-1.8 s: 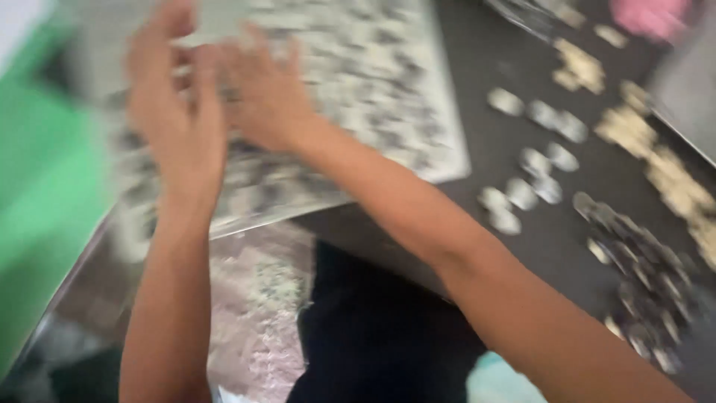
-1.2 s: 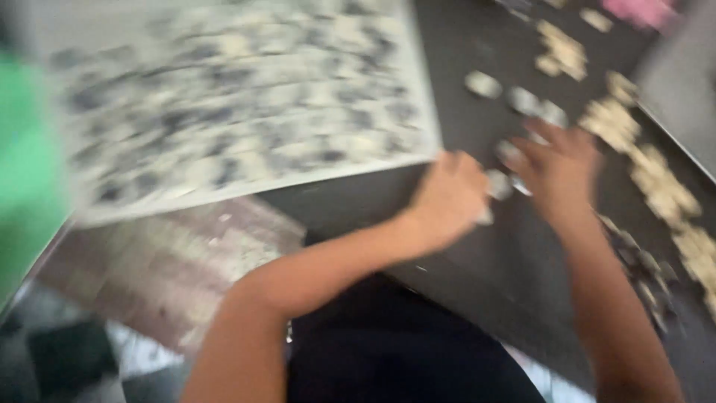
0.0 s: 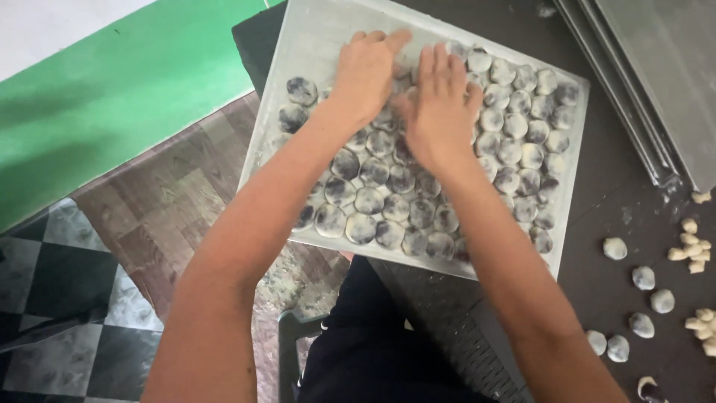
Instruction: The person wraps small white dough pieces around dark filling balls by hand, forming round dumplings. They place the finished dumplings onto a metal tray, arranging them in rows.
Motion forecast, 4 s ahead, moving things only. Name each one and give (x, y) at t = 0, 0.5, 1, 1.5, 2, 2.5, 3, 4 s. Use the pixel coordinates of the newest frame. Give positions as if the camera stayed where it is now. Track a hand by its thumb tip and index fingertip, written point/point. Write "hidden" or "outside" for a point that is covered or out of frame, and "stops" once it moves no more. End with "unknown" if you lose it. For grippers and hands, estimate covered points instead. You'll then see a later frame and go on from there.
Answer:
round filled dumpling: (614, 249) (614, 249) (548, 180) (478, 109) (404, 33) hidden hidden hidden
round filled dumpling: (643, 278) (643, 278) (648, 278) (542, 167) (422, 42) hidden hidden hidden
round filled dumpling: (618, 348) (618, 348) (618, 348) (618, 348) (618, 348) (618, 348) (618, 348) (585, 244)
left hand: (391, 67)/(405, 48) (442, 67)/(439, 27) (605, 258)/(626, 250) (480, 102)/(480, 81) (402, 27)/(402, 2) (411, 50)/(407, 27) (417, 6)/(415, 6) (536, 266)/(544, 249)
right hand: (409, 94)/(428, 51) (399, 117)/(432, 72) (665, 287)/(664, 279) (517, 142)/(522, 132) (435, 31)/(430, 15) (419, 53)/(434, 27) (372, 76)/(420, 32) (586, 251)/(591, 239)

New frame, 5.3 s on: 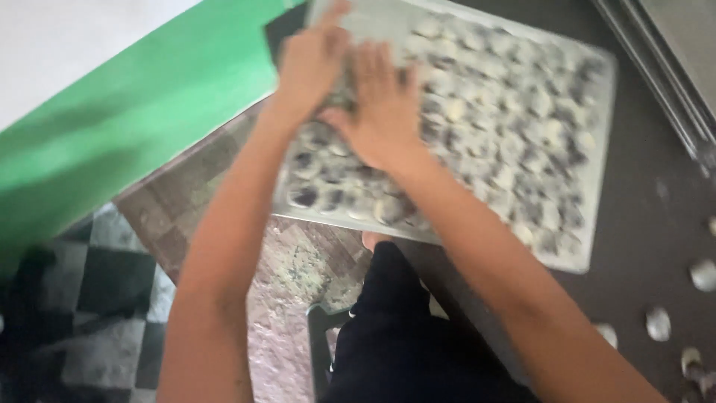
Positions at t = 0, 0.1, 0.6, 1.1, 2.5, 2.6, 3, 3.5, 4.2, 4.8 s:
round filled dumpling: (704, 274) (704, 274) (704, 274) (704, 274) (704, 274) (704, 274) (704, 274) (693, 269) (323, 56) hidden
round filled dumpling: (658, 324) (658, 324) (683, 322) hidden hidden hidden hidden hidden hidden hidden
left hand: (342, 40)/(349, 9) (348, 36)/(350, 15) (641, 333)/(652, 313) (553, 270)/(562, 261) (361, 24)/(359, 10) (350, 5)/outside (352, 62)/(367, 33) (276, 246)/(263, 228) (246, 282)/(244, 266) (260, 267)/(260, 252)
right hand: (316, 100)/(357, 39) (325, 107)/(357, 47) (694, 296)/(698, 286) (586, 227)/(587, 213) (330, 76)/(374, 18) (319, 76)/(369, 17) (469, 116)/(507, 81) (695, 256)/(706, 263) (322, 40)/(317, 41) (282, 106)/(314, 43)

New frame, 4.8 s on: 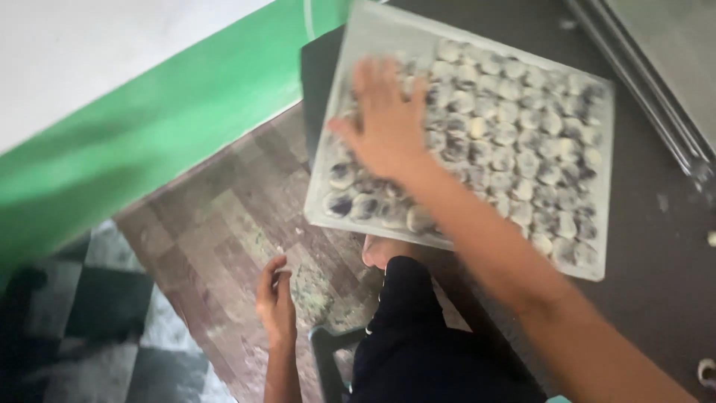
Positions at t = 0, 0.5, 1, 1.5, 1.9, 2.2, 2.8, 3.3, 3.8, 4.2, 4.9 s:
dough piece with dark filling: (685, 357) (685, 357) (694, 363) (667, 353) (681, 359) (693, 365) (668, 370) (648, 374) (659, 382) stops
left hand: (283, 274)/(282, 259) (446, 317)/(451, 318) outside outside (708, 377)/outside outside/(714, 387) (685, 383)/(679, 389) (669, 388)/(686, 375) (696, 395)/(704, 388) outside outside
right hand: (329, 115)/(358, 61) (383, 196)/(433, 142) outside outside (695, 378)/(707, 373) (700, 384)/outside outside (675, 400)/(697, 390) (701, 389)/(705, 383) outside outside

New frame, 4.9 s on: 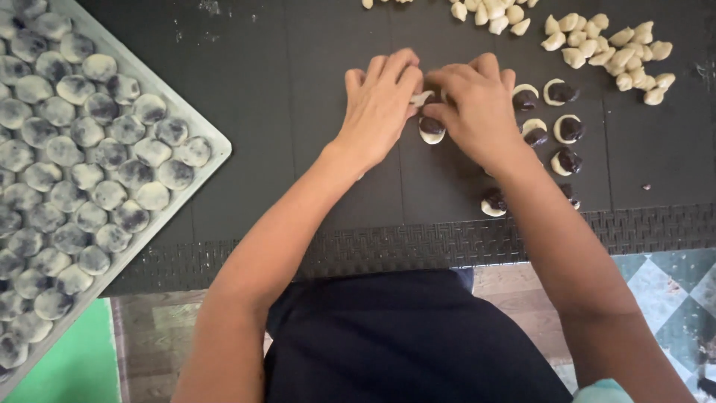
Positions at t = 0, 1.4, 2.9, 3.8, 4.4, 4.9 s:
dough piece with dark filling: (421, 98) hidden (354, 116) stops
dough piece with dark filling: (432, 129) (432, 129) hidden (432, 139) (424, 143) (431, 157)
left hand: (408, 106)/(411, 94) (328, 123)/(341, 68) (303, 119)/(309, 94) (433, 141)/(433, 130) (437, 155)/(435, 144) (430, 150)/(438, 145)
right hand: (431, 108)/(426, 85) (342, 116)/(347, 117) (313, 82)/(307, 44) (446, 122)/(447, 132) (429, 161)/(439, 143) (437, 179)/(443, 160)

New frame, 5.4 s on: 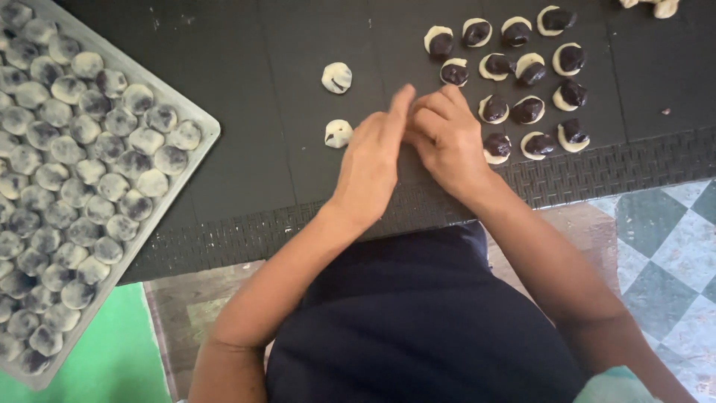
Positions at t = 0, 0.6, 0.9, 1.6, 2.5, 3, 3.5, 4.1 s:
dough piece with dark filling: (410, 118) (404, 132) stops
dough piece with dark filling: (439, 43) (439, 43) (439, 43) (441, 35) (315, 128) (293, 167) (276, 198) (274, 200)
left hand: (396, 129)/(404, 88) (370, 122)/(369, 91) (328, 71)/(323, 19) (428, 27)/(431, 25) (297, 114)/(319, 110) (262, 193)/(258, 159) (266, 213)/(260, 202) (263, 223)/(250, 211)
right hand: (395, 130)/(407, 126) (376, 110)/(383, 65) (348, 109)/(344, 38) (446, 45)/(442, 32) (301, 121)/(299, 121) (269, 212)/(268, 199) (275, 211)/(278, 202) (284, 204)/(278, 200)

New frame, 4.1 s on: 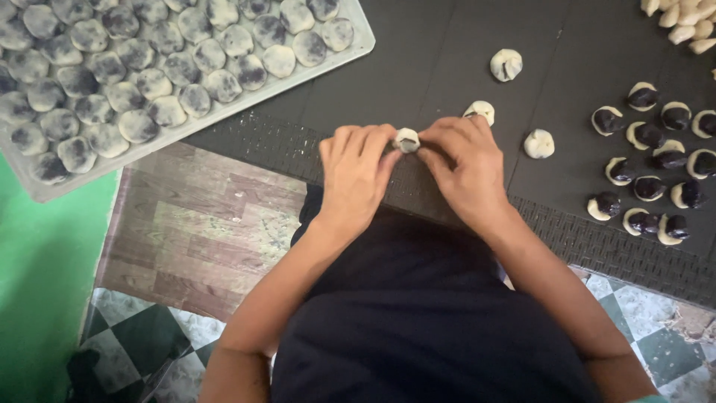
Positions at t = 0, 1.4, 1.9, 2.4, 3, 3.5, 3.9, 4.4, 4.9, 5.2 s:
dough piece with dark filling: hidden (661, 99) (662, 67) (659, 41) (596, 67) (596, 68) (596, 69) (599, 63) stops
left hand: (400, 153)/(395, 136) (645, 95)/(672, 81) (659, 72)/(648, 77) (655, 28)/(650, 32) (571, 55)/(640, 26) (585, 63)/(603, 58) (600, 48)/(601, 57) (618, 86)/(618, 85) (627, 115)/(636, 107) (610, 118)/(639, 110)
right hand: (421, 148)/(423, 141) (689, 101)/(678, 95) (659, 82)/(691, 62) (677, 47)/(708, 22) (612, 53)/(616, 55) (612, 60)/(623, 57) (612, 53)/(618, 56) (639, 11)/outside (654, 114)/(641, 115) (632, 122)/(640, 119)

